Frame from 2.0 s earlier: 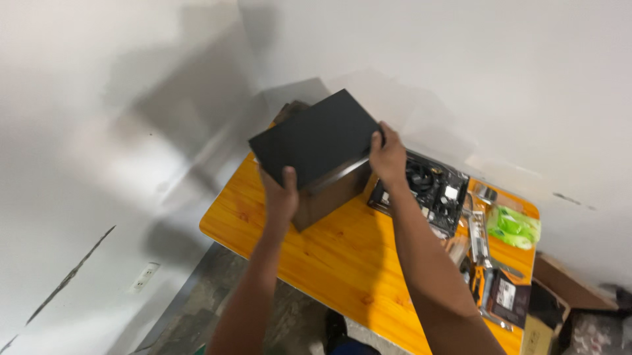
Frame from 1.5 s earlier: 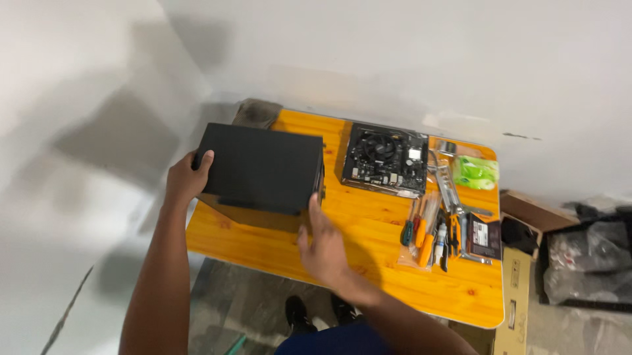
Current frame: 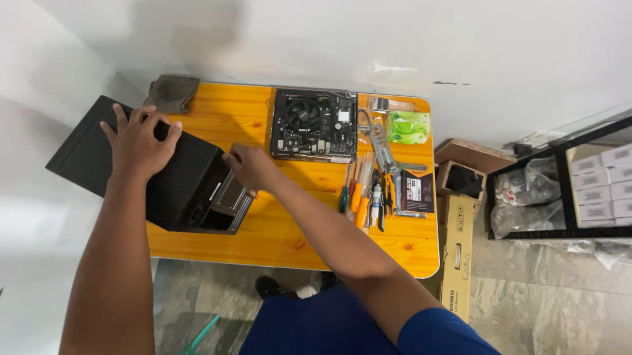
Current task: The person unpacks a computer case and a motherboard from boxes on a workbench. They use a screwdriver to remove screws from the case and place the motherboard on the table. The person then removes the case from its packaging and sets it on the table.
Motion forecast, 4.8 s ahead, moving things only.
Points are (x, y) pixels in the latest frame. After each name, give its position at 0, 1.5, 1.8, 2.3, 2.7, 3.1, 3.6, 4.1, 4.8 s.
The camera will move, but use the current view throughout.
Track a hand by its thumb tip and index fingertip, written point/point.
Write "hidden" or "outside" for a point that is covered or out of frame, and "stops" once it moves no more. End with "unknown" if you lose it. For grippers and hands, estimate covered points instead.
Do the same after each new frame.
long orange-handled screwdriver: (365, 198) (344, 209) (286, 241) (252, 265) (249, 257) (252, 251) (253, 243) (256, 237) (246, 249)
left hand: (177, 127)/(166, 125) (197, 200)/(180, 169) (202, 211)/(178, 168) (208, 203)/(189, 160) (206, 197)/(185, 159) (202, 200)/(181, 159) stops
right hand: (227, 157)/(235, 162) (345, 216)/(347, 209) (301, 251)/(301, 236) (284, 266)/(278, 244) (279, 253)/(271, 233) (277, 248)/(270, 228) (280, 239)/(274, 221) (288, 224)/(294, 227) (287, 242)/(292, 224)

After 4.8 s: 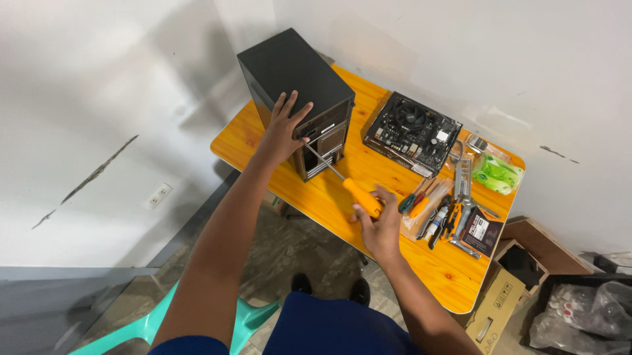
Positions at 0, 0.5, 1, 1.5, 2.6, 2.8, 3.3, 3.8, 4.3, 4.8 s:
long orange-handled screwdriver: (345, 180) (344, 179) (347, 177) (344, 177) (354, 194) (362, 200) (368, 206) (366, 207) (364, 189) (447, 198)
left hand: (308, 143)/(313, 105) (307, 142)/(310, 102) (306, 143)/(310, 104) (305, 141)/(308, 102) (294, 137)/(302, 137) (296, 138)/(298, 143) (288, 138)/(296, 138) (288, 140)/(295, 144) (314, 148)/(322, 153) (403, 214)/(399, 215)
right hand: (363, 203)/(374, 192) (375, 198)/(375, 194) (374, 197)/(377, 183) (365, 199)/(378, 188) (369, 219)/(371, 213) (378, 224)/(379, 217) (385, 230)/(385, 224) (386, 221)/(387, 215) (370, 193)/(378, 182) (463, 204)/(471, 200)

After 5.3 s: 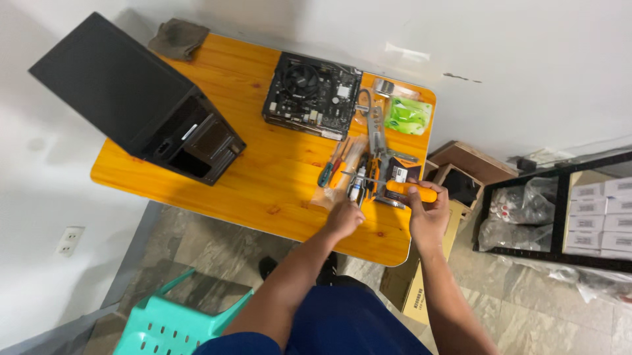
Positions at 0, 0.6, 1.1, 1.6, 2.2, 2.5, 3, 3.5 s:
long orange-handled screwdriver: (388, 184) (392, 201) (306, 202) (259, 209) (251, 204) (250, 208) stops
left hand: (366, 217)/(367, 216) (367, 222)/(370, 214) (209, 193)/(203, 190) (95, 133)/(61, 125) (133, 95)/(77, 85) (133, 97)/(78, 87) stops
right hand: (413, 189)/(421, 184) (417, 208)/(425, 202) (330, 219)/(326, 211) (269, 213)/(272, 210) (264, 204)/(262, 205) (261, 207)/(251, 214) (265, 204)/(262, 208) (264, 206)/(259, 215)

